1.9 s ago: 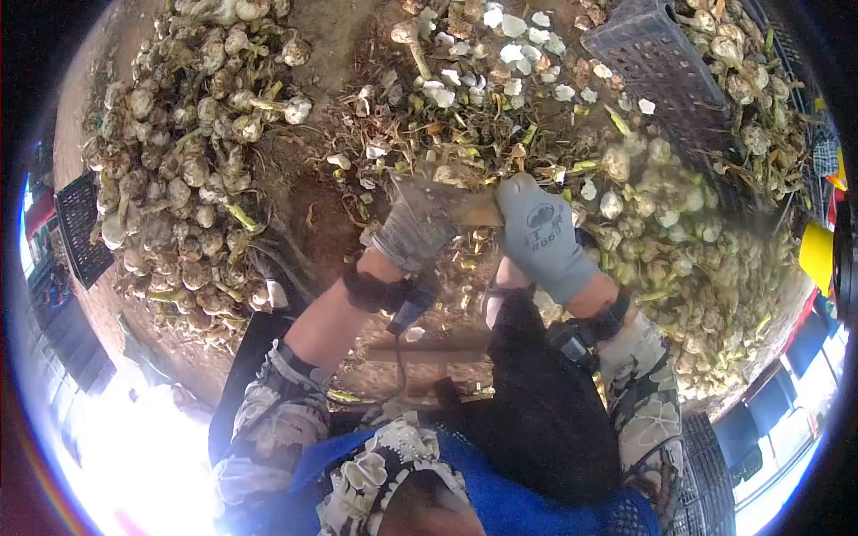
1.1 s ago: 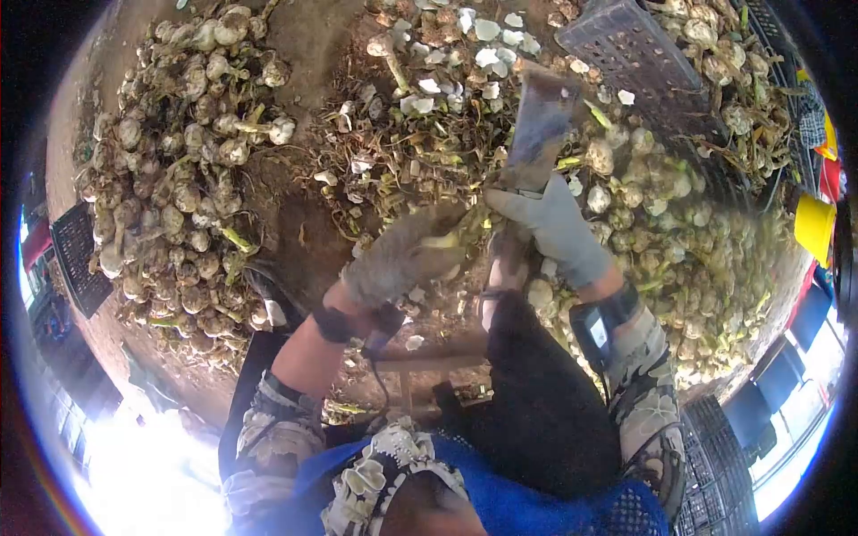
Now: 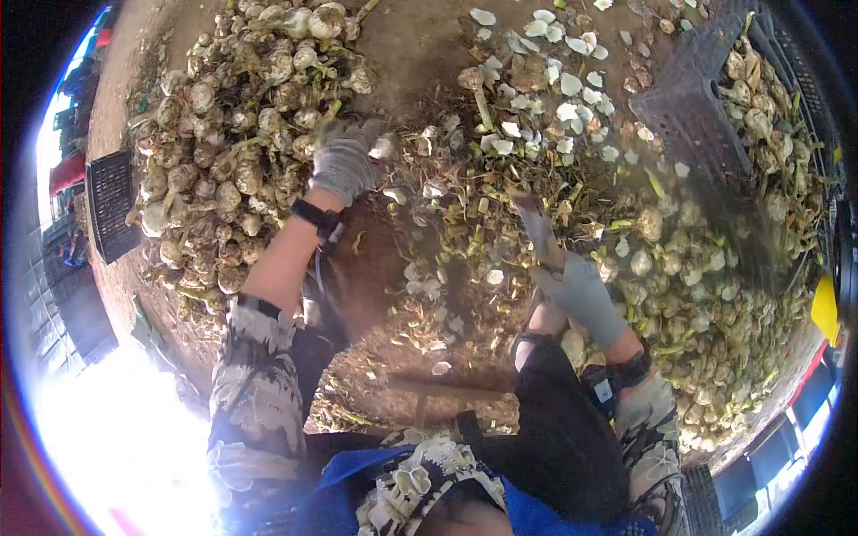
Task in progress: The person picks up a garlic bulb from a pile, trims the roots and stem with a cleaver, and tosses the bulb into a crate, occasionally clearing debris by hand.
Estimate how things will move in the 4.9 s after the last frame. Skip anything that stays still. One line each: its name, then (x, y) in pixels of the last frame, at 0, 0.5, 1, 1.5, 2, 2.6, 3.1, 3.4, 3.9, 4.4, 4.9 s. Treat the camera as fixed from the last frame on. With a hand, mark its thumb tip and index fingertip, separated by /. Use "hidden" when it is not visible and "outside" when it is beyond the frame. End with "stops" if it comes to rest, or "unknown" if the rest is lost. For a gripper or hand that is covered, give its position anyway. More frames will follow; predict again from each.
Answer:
steel cleaver: (539, 230) (504, 237) (508, 250) (558, 229) (618, 201) (532, 241) (542, 234) (536, 233) (521, 215) (508, 247) (501, 253)
garlic bulb: (381, 147) (495, 217) (505, 231) (511, 273) (510, 289) (484, 250) hidden hidden hidden hidden hidden
garlic bulb: hidden hidden hidden hidden hidden hidden hidden (338, 149) (422, 202) (502, 222) (500, 228)
left hand: (384, 166)/(381, 128) (515, 258)/(513, 222) (518, 261)/(517, 232) (504, 268)/(517, 229) (518, 291)/(527, 269) (501, 240)/(500, 212) (332, 116)/(340, 110) (326, 164)/(313, 152) (423, 239)/(419, 193) (511, 266)/(507, 209) (502, 261)/(505, 230)
right hand: (537, 278)/(548, 262) (544, 265)/(551, 254) (554, 269)/(555, 252) (562, 263)/(569, 256) (566, 255)/(560, 255) (548, 286)/(553, 278) (539, 283)/(549, 268) (533, 282)/(546, 268) (534, 254)/(549, 242) (547, 268)/(554, 254) (550, 273)/(550, 255)

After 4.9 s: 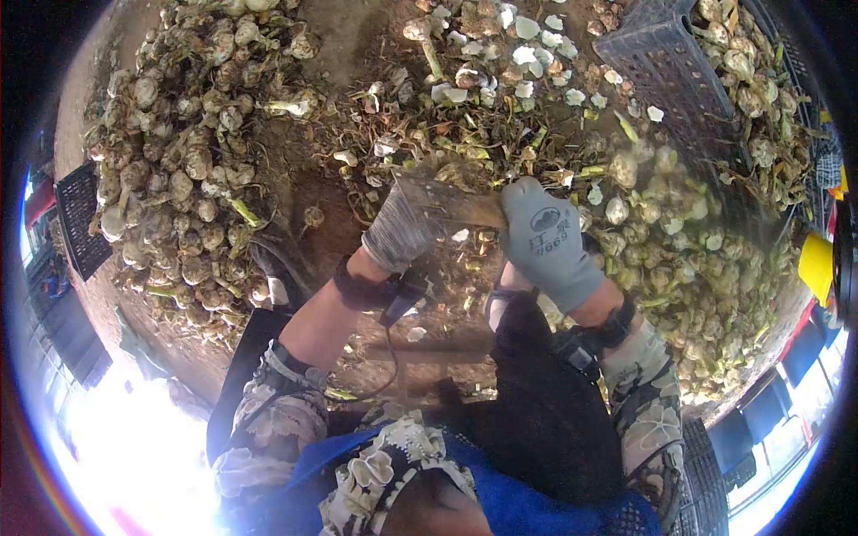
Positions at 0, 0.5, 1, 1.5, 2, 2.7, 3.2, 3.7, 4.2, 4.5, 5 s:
steel cleaver: (456, 205) (524, 157) (564, 138) (502, 190) (501, 192) (499, 184) (452, 197) (464, 202) (503, 170) (531, 149) (567, 135)
garlic bulb: (453, 178) (466, 189) (458, 252) hidden hidden hidden hidden hidden hidden hidden hidden
garlic bulb: (304, 105) (304, 105) (304, 105) (304, 105) (304, 105) (314, 128) (446, 164) (457, 178) (424, 203) (466, 195) (452, 219)
small brown garlic bulb: (312, 216) (312, 216) (312, 216) (312, 216) (363, 175) (366, 9) stops
left hand: (458, 213)/(459, 179) (488, 232)/(473, 148) (480, 246)/(482, 202) (539, 288)/(552, 237) (339, 164)/(326, 143) (313, 134)/(304, 113) (459, 209)/(461, 168) (479, 212)/(485, 186) (424, 203)/(436, 169) (478, 241)/(481, 173) (484, 215)/(484, 197)
right hand: (513, 223)/(511, 203) (505, 210)/(506, 219) (517, 193)/(517, 200) (503, 248)/(511, 239) (498, 236)/(513, 224) (502, 232)/(514, 219) (506, 218)/(511, 202) (520, 216)/(519, 199) (532, 204)/(543, 197) (505, 209)/(492, 209) (512, 204)/(523, 195)

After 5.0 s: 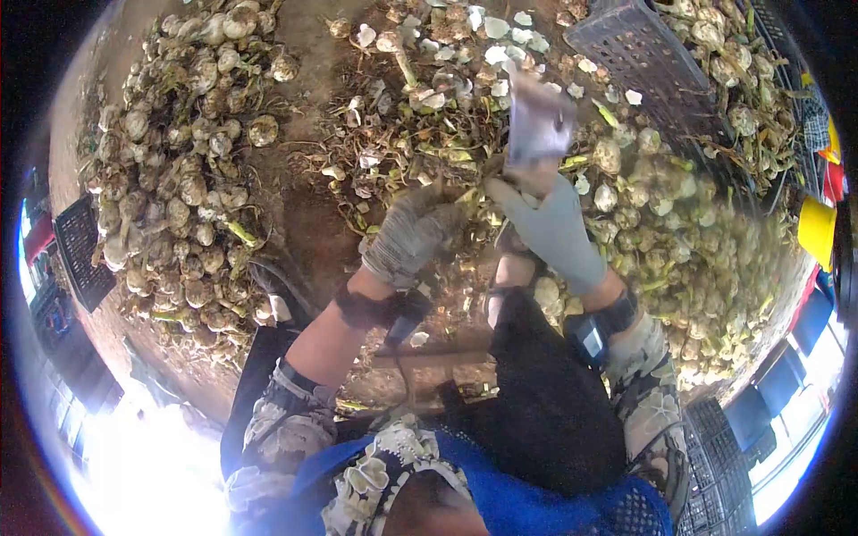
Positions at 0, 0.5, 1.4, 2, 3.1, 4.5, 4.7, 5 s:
steel cleaver: (539, 127) (479, 179) (454, 191) (434, 195) (446, 208) hidden (499, 172) (481, 167)
garlic bulb: (263, 130) (263, 130) (385, 172) (424, 171) (424, 192) hidden hidden hidden
garlic bulb: (283, 67) (283, 67) (283, 67) (283, 67) (283, 67) (283, 67) (283, 67) (300, 82)
left hand: (465, 214)/(465, 197) (511, 267)/(524, 189) (396, 191)/(401, 154) (447, 211)/(437, 154) (439, 212)/(440, 190) (448, 142)/(458, 101) (297, 75)/(268, 42) (300, 102)/(276, 76)
right hand: (491, 201)/(503, 191) (507, 246)/(502, 229) (468, 203)/(482, 196) (490, 216)/(495, 200) (508, 207)/(513, 192) (497, 228)/(499, 222) (499, 227)/(510, 218) (487, 214)/(499, 199)

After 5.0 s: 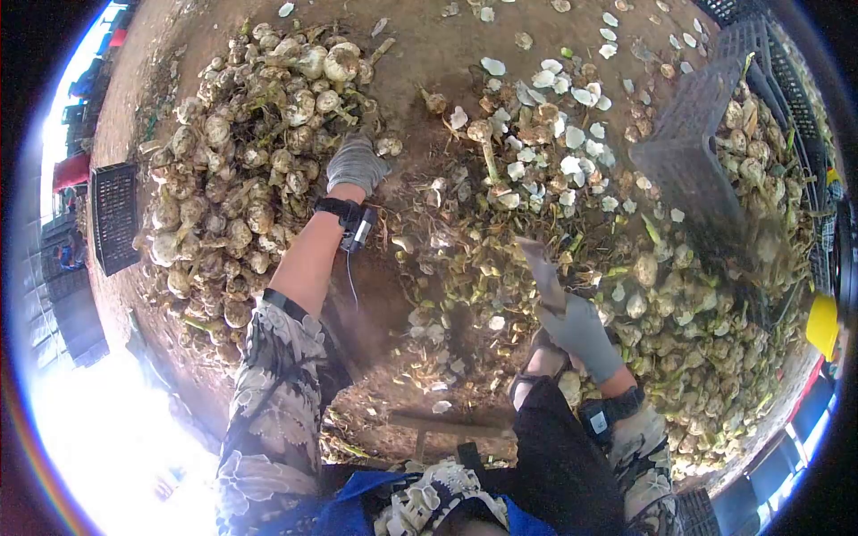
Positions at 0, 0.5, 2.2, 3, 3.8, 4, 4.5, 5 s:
steel cleaver: (542, 272) (543, 271) (577, 262) (532, 286) (562, 270) (566, 282) (573, 274) (662, 293)
garlic bulb: (387, 145) (490, 234) (527, 316) (627, 364) hidden hidden hidden hidden
small brown garlic bulb: (436, 102) (436, 102) (436, 102) (436, 102) (461, 117) hidden hidden hidden
garlic bulb with long stem: (480, 131) (480, 131) (480, 131) (480, 131) (489, 126) (527, 114) (725, 87) hidden
left hand: (387, 168)/(366, 133) (501, 256)/(500, 205) (543, 357)/(545, 297) (520, 297)/(545, 292) (471, 145)/(470, 120) (504, 154)/(496, 113) (712, 118)/(726, 81) (511, 84)/(497, 62)
right hand: (540, 315)/(551, 302) (553, 302)/(566, 299) (552, 305)/(537, 306) (548, 330)/(555, 317) (555, 309)/(562, 298) (559, 326)/(559, 305) (573, 321)/(574, 310) (642, 320)/(641, 315)

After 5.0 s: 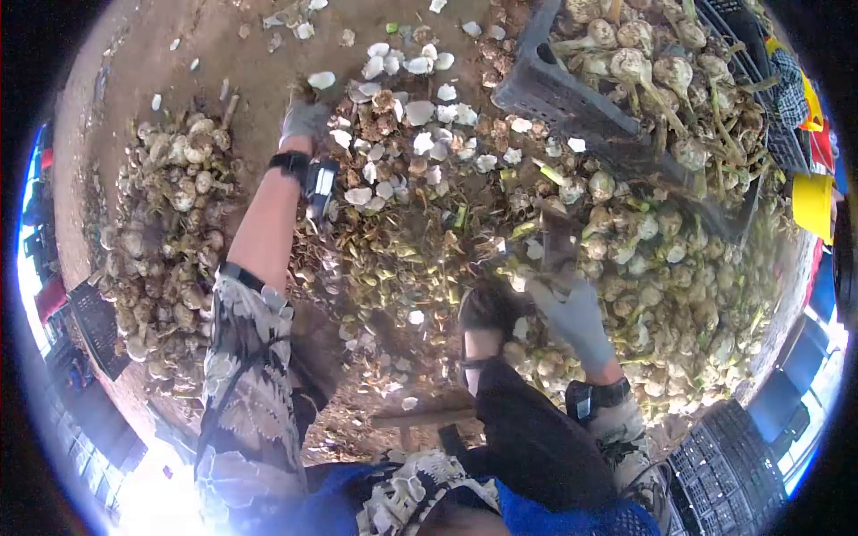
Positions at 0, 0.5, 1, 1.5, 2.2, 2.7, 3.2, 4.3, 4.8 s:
steel cleaver: (559, 248) (571, 251) (562, 257) (534, 269) (531, 279) (559, 327) hidden outside outside
left hand: (340, 90)/(326, 73) (470, 258)/(480, 226) (348, 177)/(337, 140) (390, 388)/(402, 367) (420, 383)/(428, 364) (363, 383)/(351, 349) (251, 498)/(234, 475) (396, 404)/(395, 381) (337, 443)/(322, 427)
right hand: (536, 287)/(543, 278) (541, 290)/(554, 281) (530, 302)/(537, 295) (506, 316)/(519, 305) (501, 331)/(524, 314) (515, 375)/(541, 350) outside outside outside

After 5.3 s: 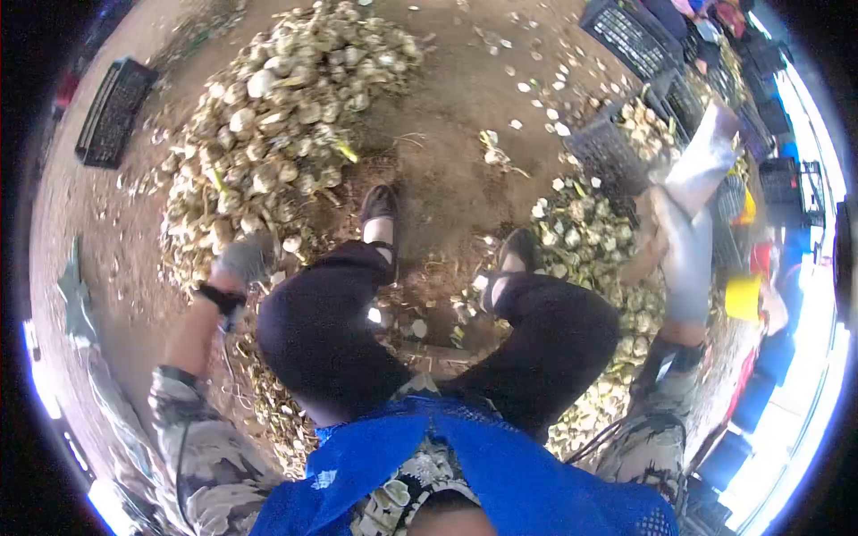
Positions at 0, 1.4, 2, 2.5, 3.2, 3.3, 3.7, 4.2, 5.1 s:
steel cleaver: (700, 161) (568, 144) (569, 147) (587, 164) (600, 181) (601, 181) (584, 173) (577, 175) (532, 190)
garlic bulb: hidden hidden hidden (502, 122) (550, 121) (548, 123) (540, 175) (538, 203) (522, 191)
left hand: (273, 261)/(269, 246) (386, 65)/(372, 53) (352, 47)/(350, 44) (450, 120)/(438, 93) (543, 124)/(556, 119) (540, 125)/(550, 120) (552, 170)/(549, 159) (554, 207)/(547, 187) (531, 200)/(534, 193)
right hand: (657, 193)/(651, 197) (552, 165)/(554, 172) (550, 165)/(552, 170) (569, 176)/(570, 184) (583, 187)/(582, 195) (585, 187)/(584, 196) (571, 184)/(569, 187) (561, 189)/(556, 194) (558, 204)/(560, 199)

